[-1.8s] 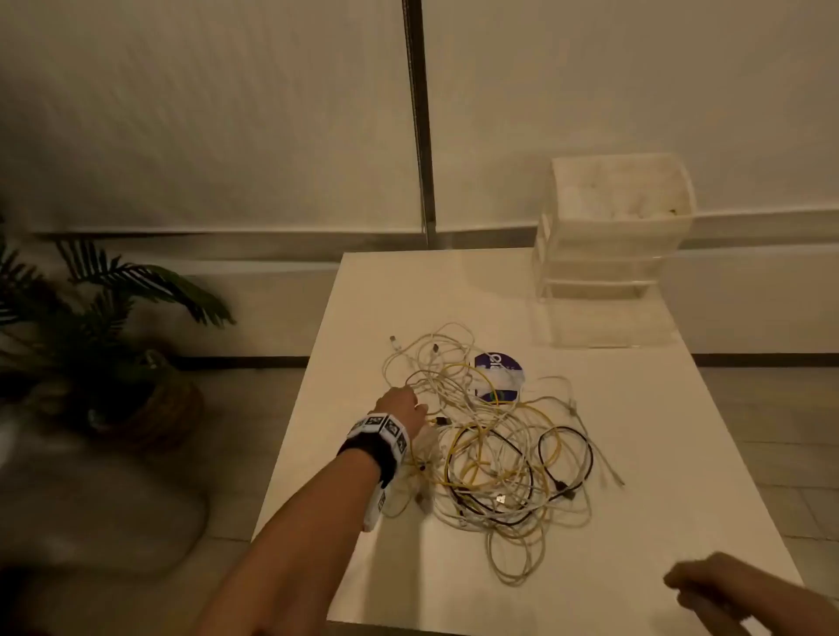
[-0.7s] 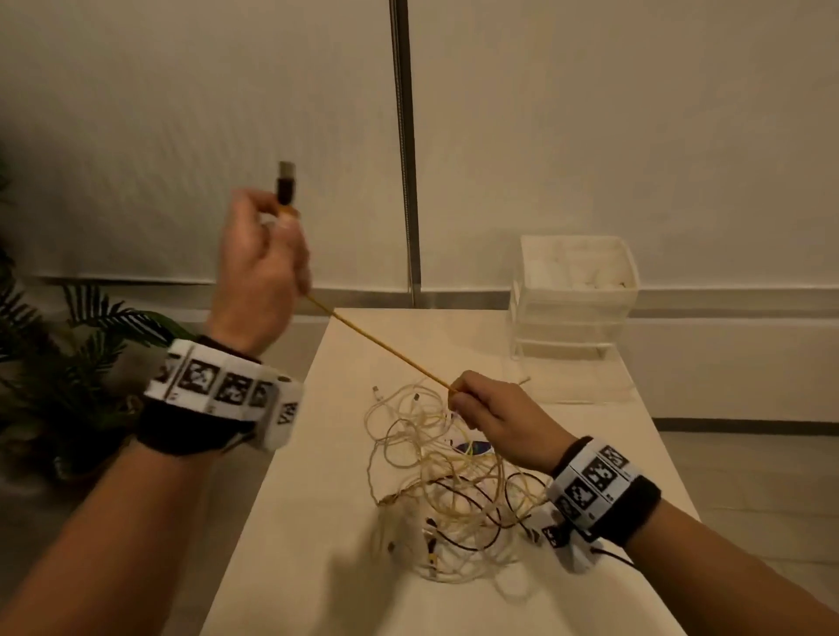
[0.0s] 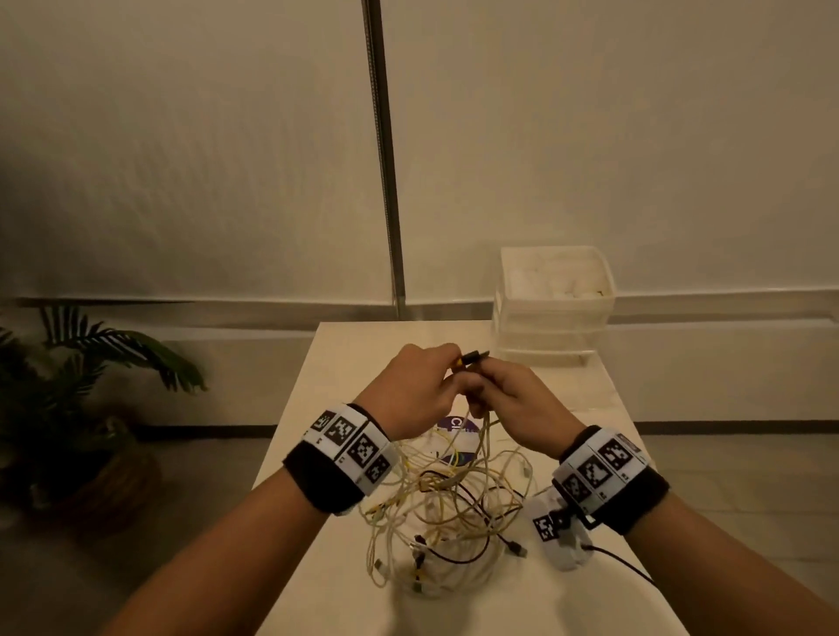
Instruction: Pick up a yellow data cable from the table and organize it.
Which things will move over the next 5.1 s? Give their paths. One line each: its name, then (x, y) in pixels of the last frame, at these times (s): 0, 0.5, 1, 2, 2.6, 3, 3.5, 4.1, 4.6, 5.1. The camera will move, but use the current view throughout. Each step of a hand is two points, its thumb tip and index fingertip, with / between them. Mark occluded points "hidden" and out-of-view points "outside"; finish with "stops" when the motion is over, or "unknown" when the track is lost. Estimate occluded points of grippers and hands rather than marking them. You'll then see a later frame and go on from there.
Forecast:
yellow cable with black plug: (480, 439) (453, 330) (492, 268) hidden hidden hidden (202, 593) (239, 575) (318, 527) (425, 476)
yellow cable with yellow plug: (446, 505) (446, 505) (446, 505) (446, 505) (446, 505) (446, 505) (446, 505) (392, 485) (426, 472) (491, 424)
left hand: (474, 372)/(455, 377) (410, 211)/(396, 223) (505, 364)/(513, 347) unknown
right hand: (472, 377)/(460, 391) (477, 415)/(486, 435) (493, 384)/(492, 394) unknown

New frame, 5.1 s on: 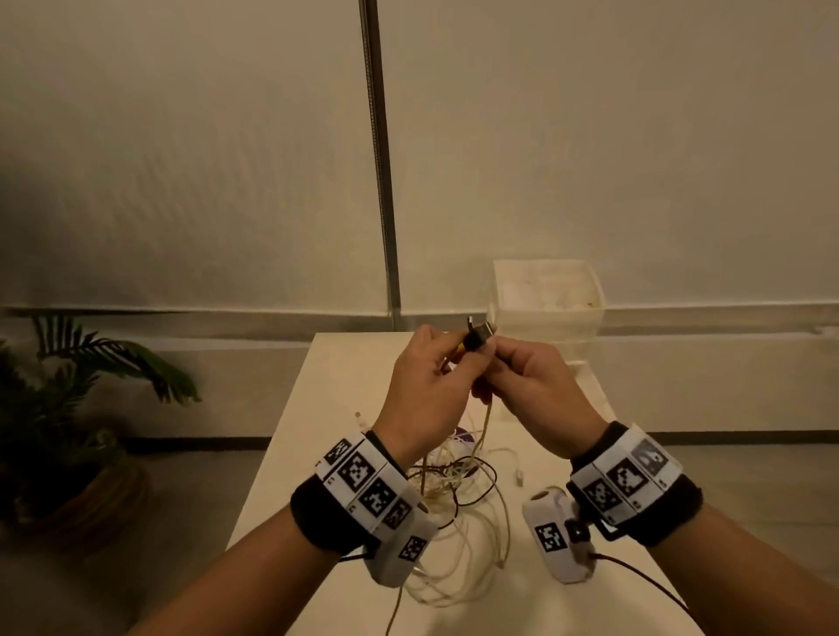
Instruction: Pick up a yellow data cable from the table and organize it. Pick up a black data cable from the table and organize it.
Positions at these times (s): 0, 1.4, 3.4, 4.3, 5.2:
yellow cable with black plug: (422, 479) (374, 501) (425, 623) (431, 552) (444, 494)
yellow cable with yellow plug: (485, 426) (474, 312) outside (487, 535) (476, 505)
black data cable: (461, 483) (461, 483) (461, 483) (495, 456) (482, 439)
left hand: (493, 341)/(500, 331) (421, 235)/(428, 241) (459, 441)/(484, 473) (444, 365)/(474, 358) (493, 312)/(497, 337)
right hand: (476, 350)/(459, 364) (487, 419)/(487, 438) outside (555, 456)/(559, 454) (468, 353)/(455, 342)

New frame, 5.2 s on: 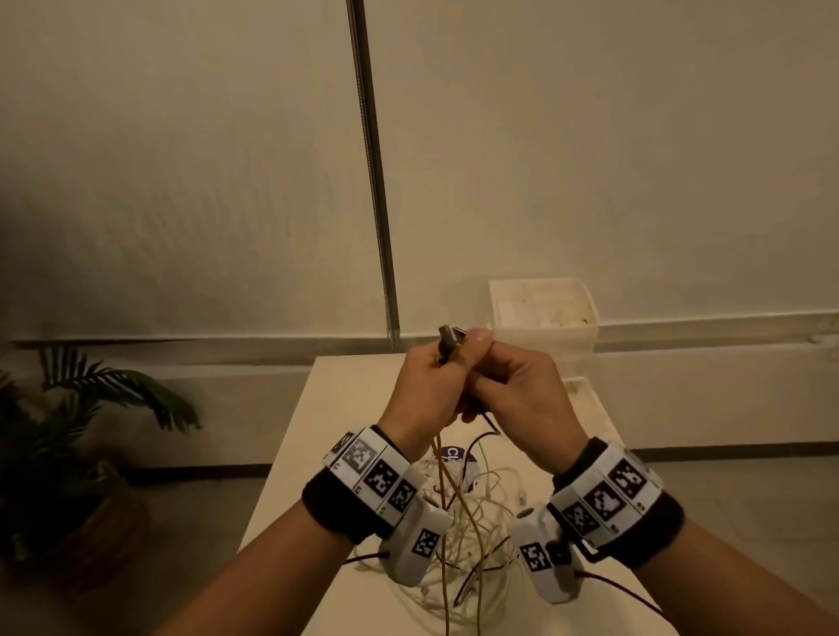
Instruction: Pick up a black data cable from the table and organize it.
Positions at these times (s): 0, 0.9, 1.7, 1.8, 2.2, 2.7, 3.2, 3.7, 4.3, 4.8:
yellow cable with black plug: (442, 511) (385, 544) (384, 535) (400, 537) (411, 540) (385, 541) (412, 552) (399, 557) hidden hidden
yellow cable with yellow plug: (469, 518) (425, 505) (420, 495) (429, 500) (442, 507) (440, 501) (443, 512) (444, 521) hidden hidden
black data cable: (472, 452) (468, 460) (468, 409) (465, 394) (481, 387) (490, 360) (484, 308) (473, 293) hidden hidden
left hand: (483, 330)/(489, 355) (446, 365)/(464, 370) (478, 351)/(477, 325) (484, 355)/(489, 341) (487, 350)/(497, 352) (450, 342)/(439, 328) (476, 379)/(494, 384) (495, 387)/(487, 407) unknown
right hand: (461, 371)/(448, 361) (480, 376)/(474, 394) (480, 365)/(468, 394) (483, 361)/(456, 373) (489, 375)/(484, 386) (498, 401)/(497, 424) (488, 392)/(479, 411) (514, 386)/(510, 404) unknown

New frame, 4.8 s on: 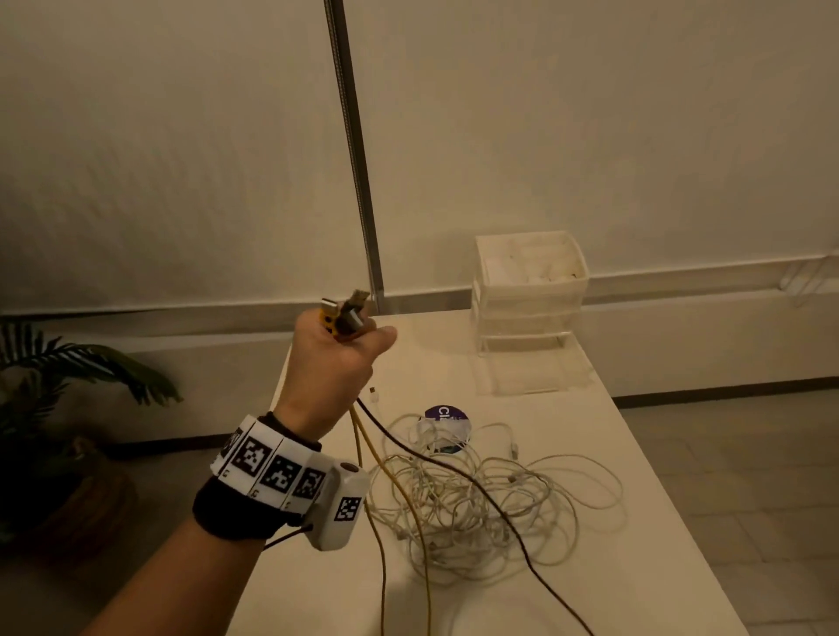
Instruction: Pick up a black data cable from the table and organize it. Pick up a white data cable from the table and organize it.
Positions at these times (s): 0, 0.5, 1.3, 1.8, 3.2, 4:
yellow cable with black plug: hidden hidden (374, 476) (416, 442) (386, 424) (399, 431)
yellow cable with yellow plug: hidden hidden (394, 474) (422, 441) (404, 458) (422, 471)
black data cable: hidden hidden (464, 459) (476, 449) (424, 429) (434, 447)
thick white data cable: (505, 485) (505, 485) (490, 441) (498, 392) (496, 402) (536, 281)

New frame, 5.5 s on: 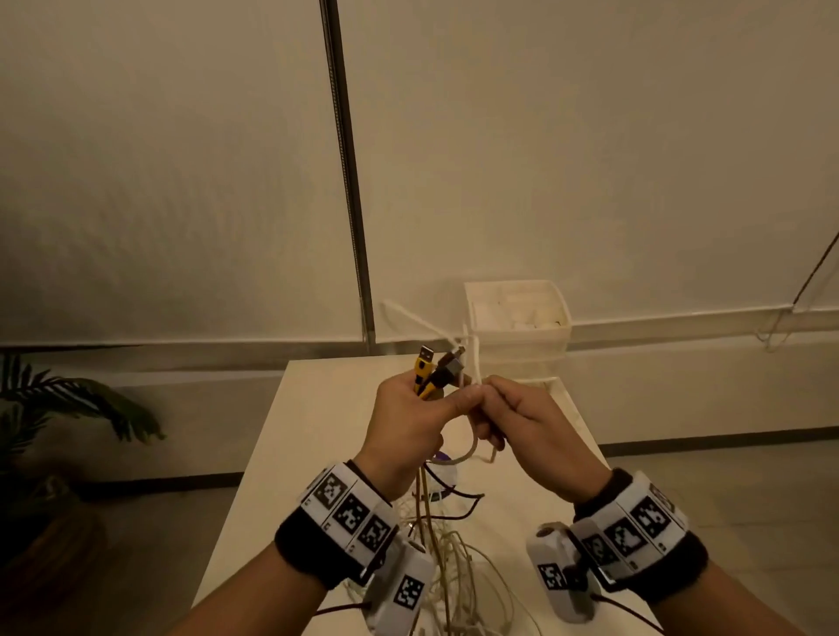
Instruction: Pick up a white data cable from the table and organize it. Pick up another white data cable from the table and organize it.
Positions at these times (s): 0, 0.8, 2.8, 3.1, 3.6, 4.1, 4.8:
yellow cable with black plug: (418, 505) (375, 494) outside outside (389, 608) (415, 541) (298, 617)
yellow cable with yellow plug: (430, 525) (407, 533) outside outside (404, 623) (429, 562) (315, 615)
black data cable: (472, 500) (414, 475) outside outside (452, 611) (468, 529) (366, 541)
thick white data cable: (469, 348) (417, 332) outside outside (397, 632) (424, 578) (366, 514)
second white data cable: hidden hidden outside outside outside (498, 556) (452, 455)
left hand: (473, 387)/(467, 383) (420, 347)/(399, 344) (298, 531)/(254, 534) (349, 464)/(327, 542) (406, 422)/(435, 473) (464, 367)/(491, 389) (431, 385)/(452, 406)
right hand: (482, 388)/(476, 419) (504, 409)/(492, 441) outside (493, 618)/(494, 613) (455, 456)/(429, 485) (442, 406)/(425, 434) (477, 413)/(478, 441)

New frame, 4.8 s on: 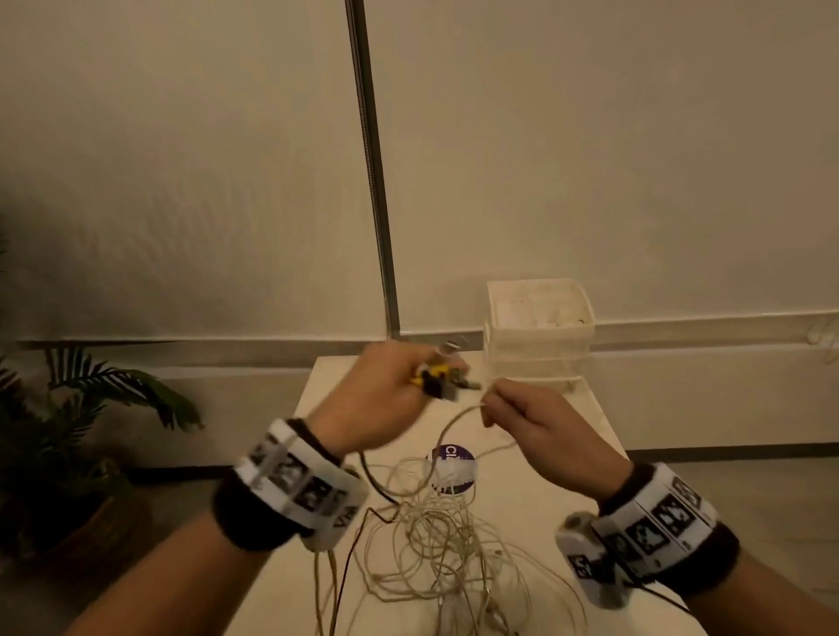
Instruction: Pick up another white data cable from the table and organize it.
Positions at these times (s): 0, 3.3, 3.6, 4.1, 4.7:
yellow cable with black plug: (317, 570) hidden (258, 522) (249, 499) (375, 462)
yellow cable with yellow plug: (333, 570) hidden (265, 539) (254, 501) (381, 462)
black data cable: (380, 509) hidden (299, 511) (282, 485) (408, 456)
thick white data cable: (380, 485) hidden (244, 520) (238, 498) (368, 463)
second white data cable: (452, 422) hidden (312, 533) (284, 491) (377, 457)
thin white data cable: (433, 538) (433, 538) (395, 520) (405, 470) (415, 429)

